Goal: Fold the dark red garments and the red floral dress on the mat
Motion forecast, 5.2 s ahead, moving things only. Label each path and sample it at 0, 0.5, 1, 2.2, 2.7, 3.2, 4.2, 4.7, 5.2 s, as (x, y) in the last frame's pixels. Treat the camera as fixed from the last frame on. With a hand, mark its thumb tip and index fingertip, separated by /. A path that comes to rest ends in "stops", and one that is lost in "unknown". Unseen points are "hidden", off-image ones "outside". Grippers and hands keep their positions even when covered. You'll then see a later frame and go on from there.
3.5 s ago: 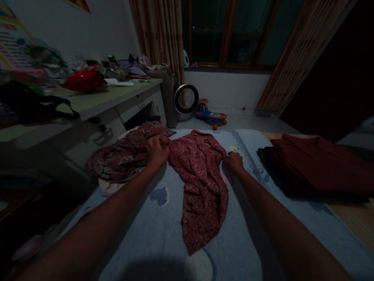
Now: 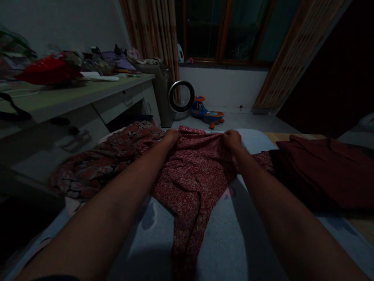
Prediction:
red floral dress: (196, 172) (198, 174) (194, 170) (190, 186) (191, 182) (192, 184) (194, 190) (196, 196) (196, 200)
left hand: (182, 134)/(184, 132) (170, 158)/(176, 155) (173, 208)/(189, 196) (131, 183)/(134, 180) (172, 274)/(179, 243) (176, 254)/(193, 239) (170, 257)/(179, 255) outside/(184, 272) outside/(190, 273)
right hand: (225, 136)/(222, 136) (227, 165)/(224, 164) (201, 213)/(202, 204) (261, 196)/(263, 186) (232, 202)/(226, 184) (221, 176)/(222, 179) (272, 228)/(271, 228) (220, 270)/(214, 259) (220, 246)/(216, 248)

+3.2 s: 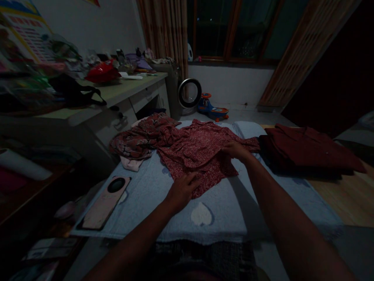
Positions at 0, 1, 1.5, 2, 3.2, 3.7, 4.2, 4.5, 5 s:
red floral dress: (200, 152) (203, 154) (203, 157) (203, 158) (204, 163) (201, 165) stops
left hand: (190, 190)/(201, 184) (188, 187)/(193, 189) (183, 202)/(196, 194) (197, 199)/(199, 197) (167, 180)/(169, 175) (145, 194)/(146, 179) (206, 213)/(207, 208) (204, 213)/(206, 215) (193, 217)/(197, 218)
right hand: (221, 149)/(221, 151) (250, 175)/(250, 177) (217, 197)/(213, 193) (218, 180)/(215, 185) (208, 200)/(206, 204) (224, 192)/(220, 193) (246, 176)/(247, 178) (254, 179)/(252, 178) (262, 201)/(264, 203)

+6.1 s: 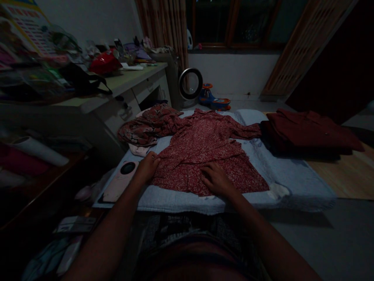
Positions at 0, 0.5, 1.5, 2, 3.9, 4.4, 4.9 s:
left hand: (159, 159)/(158, 159) (165, 164)/(166, 158) (198, 194)/(201, 195) (199, 201)/(203, 201) (191, 163)/(194, 163) (180, 135)/(180, 131) (170, 119)/(169, 115)
right hand: (203, 178)/(200, 170) (199, 188)/(199, 170) (211, 179)/(209, 181) (206, 193)/(201, 196) (241, 153)/(241, 156) (232, 134)/(231, 130) (243, 126)/(241, 124)

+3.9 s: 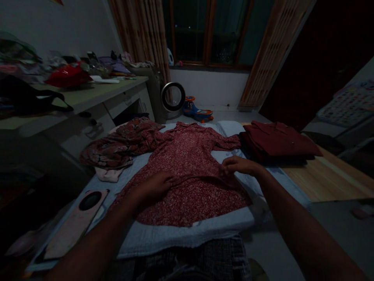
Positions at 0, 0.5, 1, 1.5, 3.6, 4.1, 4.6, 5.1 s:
red floral dress: (187, 170) (187, 171) (186, 171) (186, 172) (188, 166) (187, 165) stops
left hand: (172, 184)/(175, 184) (160, 151)/(161, 146) (149, 135)/(148, 130) (162, 144)/(163, 142) unknown
right hand: (223, 167)/(223, 170) (215, 146)/(213, 142) (224, 138)/(222, 135) (219, 142)/(222, 138) (207, 128)/(209, 130) (205, 127)/(205, 127) (205, 124)/(205, 125) (201, 132)/(201, 130)

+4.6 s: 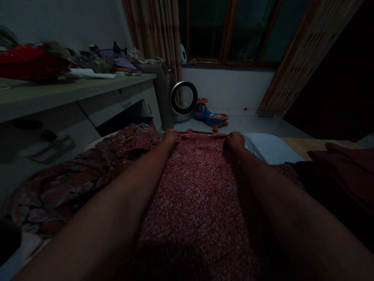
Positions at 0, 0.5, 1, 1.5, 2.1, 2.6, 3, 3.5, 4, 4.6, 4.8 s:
red floral dress: (199, 197) (199, 199) (200, 208) (200, 227) (199, 223) (199, 215) (200, 219) (199, 222) (201, 227) (201, 228) (204, 221)
left hand: (180, 132)/(181, 132) (178, 147)/(182, 139) (183, 168)/(187, 167) (144, 178)/(147, 174) (248, 272)/(247, 252) (225, 206)/(223, 187) (225, 206)/(222, 186) (234, 221)/(234, 199) outside outside (185, 199)/(189, 187)
right hand: (229, 138)/(227, 138) (221, 149)/(220, 145) (231, 163)/(230, 162) (267, 189)/(260, 187) (272, 169)/(273, 168) (253, 169)/(253, 164) unknown

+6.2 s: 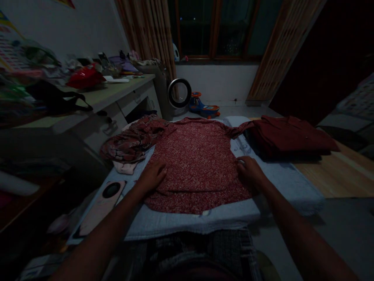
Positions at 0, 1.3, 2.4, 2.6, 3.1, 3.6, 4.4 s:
left hand: (167, 173)/(169, 167) (194, 215)/(199, 203) (199, 212)/(201, 212) (199, 212)/(201, 211) (198, 212)/(201, 211) (186, 203)/(190, 203) (141, 196)/(139, 184)
right hand: (238, 165)/(235, 163) (227, 169)/(224, 162) (245, 192)/(244, 193) (233, 201)/(230, 202) (236, 206)/(232, 207) (246, 198)/(242, 199) (179, 200)/(174, 193)

